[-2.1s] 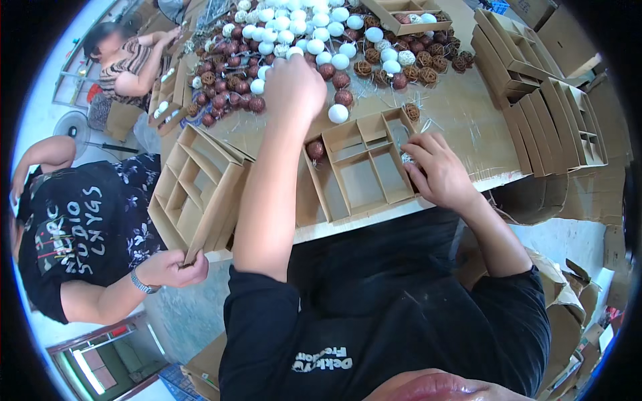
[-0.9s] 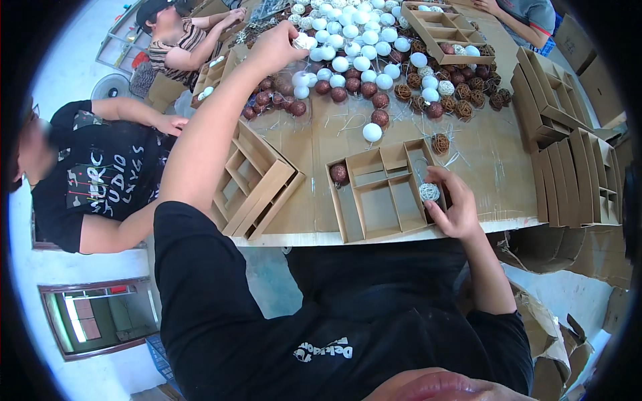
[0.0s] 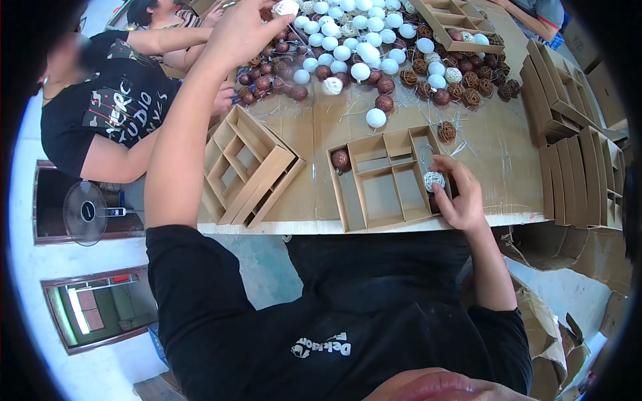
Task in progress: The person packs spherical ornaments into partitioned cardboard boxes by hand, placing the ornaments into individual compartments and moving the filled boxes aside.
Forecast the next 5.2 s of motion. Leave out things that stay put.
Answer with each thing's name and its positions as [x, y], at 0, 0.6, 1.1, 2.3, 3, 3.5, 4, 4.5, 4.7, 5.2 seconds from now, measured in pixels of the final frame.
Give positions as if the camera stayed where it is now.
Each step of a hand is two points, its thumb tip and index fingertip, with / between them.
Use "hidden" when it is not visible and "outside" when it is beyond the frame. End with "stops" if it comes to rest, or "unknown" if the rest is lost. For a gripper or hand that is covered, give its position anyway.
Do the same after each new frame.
white wicker ball: [286, 8] [276, 5] [345, 164] [341, 165] [362, 151] stops
brown wicker ball: [446, 131] [446, 131] [446, 131] [446, 131] [446, 131] [459, 137] [448, 139] [447, 136] stops
smooth white ball: [375, 118] [375, 118] [375, 118] [375, 118] [375, 118] [375, 118] [375, 118] [375, 118] [375, 119] [371, 180]
left hand: [290, 11]/[291, 5] [275, 6]/outside [349, 166]/[346, 161] [358, 181]/[348, 168] [353, 183]/[356, 163] [350, 178]/[355, 160] [351, 177]/[354, 160] [353, 159]/[352, 145] [377, 117]/[371, 102] [360, 186]/[367, 170]
right hand: [437, 186]/[438, 157] [437, 188]/[438, 160] [438, 184]/[438, 155] [455, 113]/[461, 103] [474, 95]/[479, 85] [459, 152]/[467, 130] [453, 149]/[459, 130] [451, 141]/[455, 128] [448, 136]/[453, 124] [484, 149]/[483, 144]

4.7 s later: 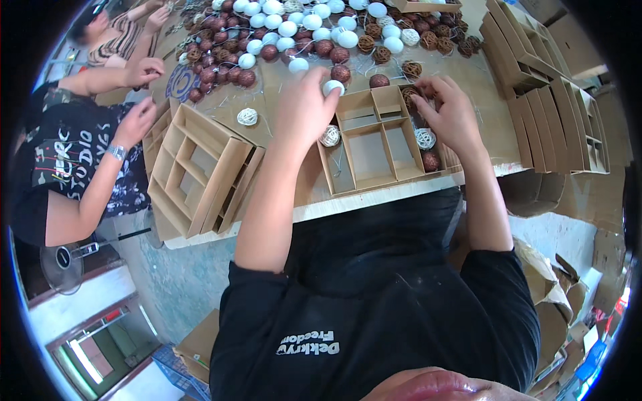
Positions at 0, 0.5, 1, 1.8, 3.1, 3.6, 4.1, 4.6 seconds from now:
smooth white ball: [333, 89] [339, 155] [342, 153] [339, 138] [334, 131] stops
smooth white ball: [393, 44] [393, 44] [393, 43] [423, 115] [419, 110] stops
brown wicker ball: hidden [434, 88] [434, 88] [434, 88] [342, 148] [363, 107] [340, 152] [342, 150]
left hand: [336, 87]/[326, 72] [329, 164]/[333, 145] [339, 162]/[338, 146] [339, 151]/[330, 132] [324, 153]/[324, 138] [326, 153]/[325, 139] [326, 153]/[325, 140] [331, 153]/[324, 134]
right hand: [415, 97]/[418, 85] [454, 106]/[452, 101] [390, 46]/[399, 38] [425, 115]/[423, 106] [341, 162]/[334, 142] [355, 125]/[357, 106] [350, 166]/[343, 156] [353, 161]/[350, 151]

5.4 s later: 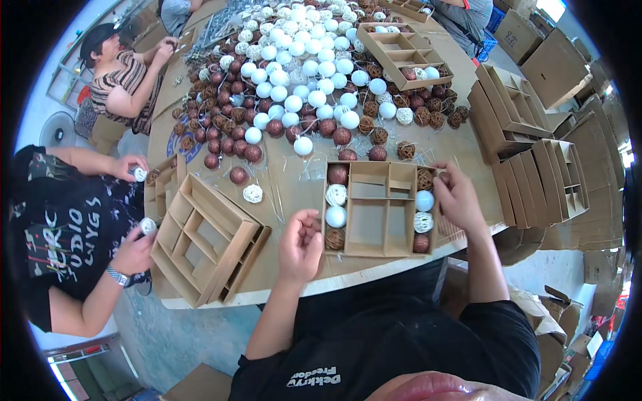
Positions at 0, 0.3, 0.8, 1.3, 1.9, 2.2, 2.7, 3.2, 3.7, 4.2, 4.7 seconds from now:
partitioned cardboard box: [379, 210] [404, 83] [403, 45] [414, 60] stops
partitioned cardboard box: [562, 178] [562, 178] [562, 178] [561, 171] [581, 150] [362, 213] [346, 240] [343, 261] [350, 245] [345, 236] [356, 222]
white wicker ball: [422, 222] [454, 109] [418, 74] [417, 74] hidden hidden hidden hidden hidden hidden hidden
white wicker ball: [336, 194] [365, 42] hidden hidden hidden hidden hidden hidden hidden hidden hidden
smooth white ball: [336, 217] [358, 62] hidden hidden hidden hidden hidden hidden hidden hidden hidden
smooth white ball: [424, 200] [455, 90] [431, 75] [431, 74] hidden hidden hidden hidden hidden hidden hidden
brown wicker ball: [335, 239] [346, 85] hidden hidden hidden hidden hidden hidden hidden hidden hidden
left hand: [319, 232]/[314, 212] [322, 232]/[320, 220] [309, 232]/[309, 224] [319, 228]/[319, 223] [311, 252]/[311, 245] [281, 273]/[280, 265] [354, 229]/[341, 216] [317, 251]/[317, 240] [360, 315]/[348, 273] [368, 283]/[361, 276] [383, 266]/[372, 263]
right hand: [435, 179]/[432, 166] [466, 76]/[459, 75] [442, 45]/[447, 49] [566, 189]/[563, 187] [570, 209]/[578, 198] [396, 270]/[398, 262] [360, 294]/[361, 290] [385, 287]/[381, 284] [382, 226]/[378, 222] [368, 216]/[358, 212] [366, 184]/[361, 184]

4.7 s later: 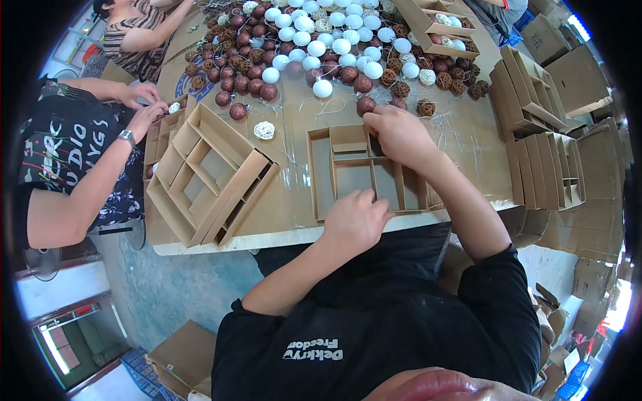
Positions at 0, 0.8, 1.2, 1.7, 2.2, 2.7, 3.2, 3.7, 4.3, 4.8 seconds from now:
white wicker ball: [427, 76] [422, 181] [414, 160] [413, 157] [413, 157] [413, 157] [413, 157] [415, 154] [414, 181] [420, 178]
dark red glitter ball: [366, 105] [366, 105] [366, 105] [367, 108] [317, 150] [326, 150] [325, 145] [330, 145] [337, 145] [351, 146]
dark red glitter ball: [398, 104] [398, 104] [398, 104] [397, 106] [431, 191] [417, 197] [416, 195] [422, 197] stops
left hand: [390, 217]/[380, 213] [360, 95]/[345, 85] [314, 27]/[314, 17] [357, 115]/[358, 96] [307, 157]/[314, 141] [322, 151]/[321, 140] [321, 152]/[324, 133] [322, 153]/[326, 135] [317, 165]/[308, 128] [311, 27]/[308, 23]
right hand: [382, 132]/[377, 131] [419, 189]/[427, 164] [403, 179]/[420, 158] [395, 109]/[406, 96] [428, 193]/[429, 173] [411, 202]/[413, 186] [414, 196]/[418, 183] [413, 166]/[416, 143] [404, 207]/[408, 160] [423, 170]/[437, 139]

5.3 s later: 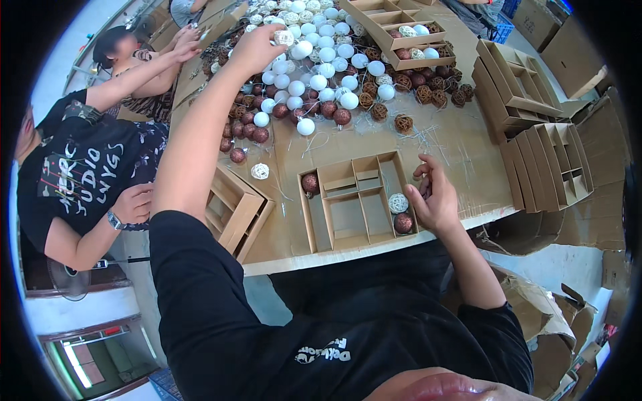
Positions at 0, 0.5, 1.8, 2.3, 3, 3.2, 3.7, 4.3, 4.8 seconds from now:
white wicker ball: [284, 38] [306, 158] [307, 184] stops
smooth white ball: [349, 100] [349, 100] [395, 170] [404, 181] [400, 171] [400, 172] [404, 172] [396, 170] [390, 169]
smooth white ball: [306, 126] [306, 126] [307, 123] [315, 125] [320, 206] [320, 198] [320, 194] [319, 204] [317, 210]
left hand: [291, 46]/[283, 29] [300, 168]/[308, 147] [315, 132]/[305, 115] [315, 129]/[304, 116] [319, 217]/[321, 197] [321, 206]/[322, 191] [324, 205]/[318, 189] [325, 215]/[319, 199] [317, 216]/[310, 207]
right hand: [406, 189]/[422, 155] [408, 184]/[424, 151] [392, 165]/[398, 153] [390, 162]/[402, 164] [402, 164]/[407, 158] [401, 166]/[405, 159] [399, 169]/[404, 162] [390, 169]/[393, 162] [385, 81]/[394, 73]

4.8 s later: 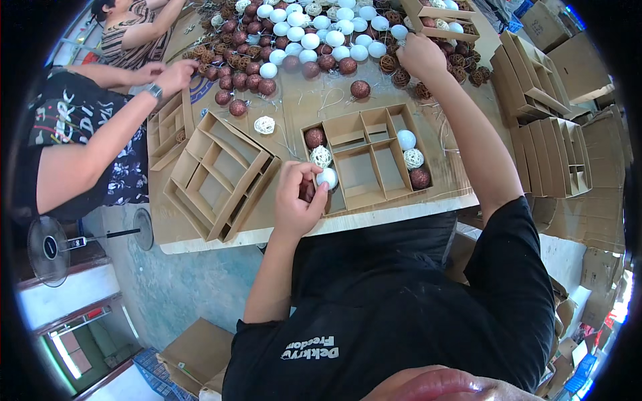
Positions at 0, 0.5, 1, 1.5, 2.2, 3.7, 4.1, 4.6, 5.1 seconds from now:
partitioned cardboard box: [366, 160] [366, 160] [366, 160] [366, 160] [366, 160] outside outside outside hidden
partitioned cardboard box: [572, 157] [572, 157] [572, 157] [572, 157] [572, 157] [572, 157] [572, 157] [578, 142] [366, 176]
white wicker ball: [413, 158] [413, 158] [413, 158] [413, 158] [413, 158] [466, 7] hidden hidden hidden
white wicker ball: [321, 156] [321, 156] [321, 156] [321, 156] [321, 156] outside hidden hidden hidden
smooth white ball: [405, 139] [405, 139] [405, 139] [405, 139] [405, 139] outside hidden hidden hidden
smooth white ball: [326, 178] [324, 180] [327, 177] [327, 177] [327, 177] outside hidden hidden hidden
brown wicker ball: hidden hidden [424, 96] [413, 106] [399, 119] hidden hidden hidden hidden
brown wicker ball: hidden [364, 86] [364, 86] [364, 86] [339, 109] outside hidden hidden hidden
left hand: [323, 184]/[316, 174] [322, 181]/[317, 173] [316, 173]/[309, 158] [344, 100]/[335, 85] [337, 120]/[338, 97] [304, 187]/[300, 177] [304, 189]/[303, 181] [301, 188]/[302, 181] [344, 179]/[339, 162]
right hand: [397, 47]/[407, 42] [397, 75]/[402, 63] [423, 101]/[424, 84] [414, 110]/[415, 95] [414, 115]/[417, 107] [465, 19]/[454, 19] [484, 15]/[480, 10] [586, 174]/[589, 171] [377, 209]/[382, 196]

